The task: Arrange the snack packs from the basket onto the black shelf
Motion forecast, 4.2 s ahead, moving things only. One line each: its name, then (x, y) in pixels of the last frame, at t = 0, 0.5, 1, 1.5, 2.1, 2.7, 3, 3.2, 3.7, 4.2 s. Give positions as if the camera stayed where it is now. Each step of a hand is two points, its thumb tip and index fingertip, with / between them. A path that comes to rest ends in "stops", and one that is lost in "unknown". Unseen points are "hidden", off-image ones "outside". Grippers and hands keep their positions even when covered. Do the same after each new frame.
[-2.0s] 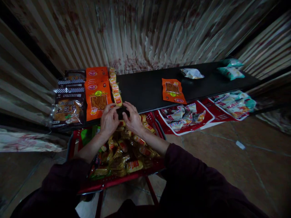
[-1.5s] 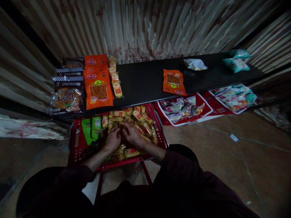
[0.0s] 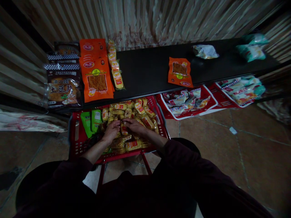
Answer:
small yellow snack pack with red label: (124, 128) (123, 127) (122, 127) (120, 125) (120, 123) stops
left hand: (119, 129)/(121, 122) (120, 129)/(123, 122) (121, 127)/(122, 121) (118, 124)/(117, 121) (116, 119)/(114, 117) (120, 120)/(117, 118) (120, 120)/(116, 118) (120, 120)/(117, 118) (121, 122)/(119, 117) (121, 123)/(119, 116)

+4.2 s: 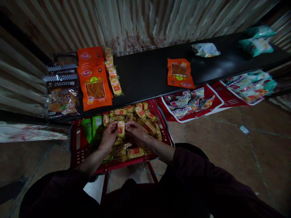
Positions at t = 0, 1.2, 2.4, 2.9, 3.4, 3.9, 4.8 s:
small yellow snack pack with red label: (121, 129) (120, 129) (120, 128) (120, 129) (121, 127) (123, 123) (124, 126)
right hand: (125, 127)/(126, 126) (124, 127)/(123, 124) (127, 129)/(121, 125) (123, 131)/(120, 125) (121, 134)/(119, 123) (123, 129)/(123, 122) (127, 128)/(125, 122)

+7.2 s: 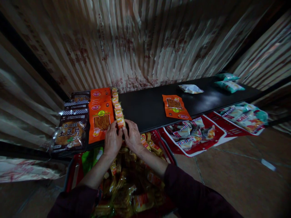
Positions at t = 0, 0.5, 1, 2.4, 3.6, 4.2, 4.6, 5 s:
small yellow snack pack with red label: (121, 122) (121, 122) (120, 124) (121, 116) (121, 129) (121, 123) (119, 120) (120, 119)
right hand: (125, 127)/(124, 120) (125, 130)/(125, 121) (124, 131)/(124, 123) (122, 118)/(122, 112) (125, 135)/(123, 127) (125, 131)/(123, 119) (125, 124)/(125, 116) (123, 120)/(122, 115)

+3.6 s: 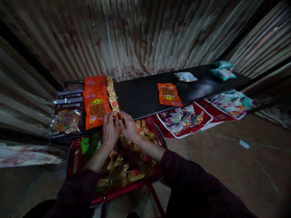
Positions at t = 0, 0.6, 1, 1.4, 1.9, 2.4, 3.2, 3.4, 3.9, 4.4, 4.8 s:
small yellow snack pack with red label: (116, 114) (116, 109) (115, 107) stops
left hand: (117, 119)/(116, 112) (115, 115)/(115, 107) (114, 113)/(112, 104) stops
right hand: (121, 120)/(118, 113) (120, 116)/(119, 105) (121, 110)/(120, 103) (118, 107)/(117, 102) (118, 108)/(118, 102) (118, 110)/(118, 104) (118, 108)/(117, 102) (119, 109)/(118, 102) stops

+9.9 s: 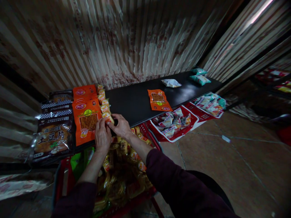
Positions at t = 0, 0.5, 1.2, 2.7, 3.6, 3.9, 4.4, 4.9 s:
left hand: (107, 125)/(107, 118) (107, 126)/(108, 118) (109, 123)/(109, 116) (110, 121)/(108, 113) (111, 122)/(107, 115) (111, 122)/(108, 114) (109, 122)/(106, 115) (108, 126)/(105, 118)
right hand: (108, 123)/(111, 116) (108, 124)/(111, 115) (113, 120)/(112, 115) (110, 105)/(108, 103) (116, 119)/(114, 114) (115, 121)/(114, 115) (114, 121)/(112, 115) (117, 127)/(115, 120)

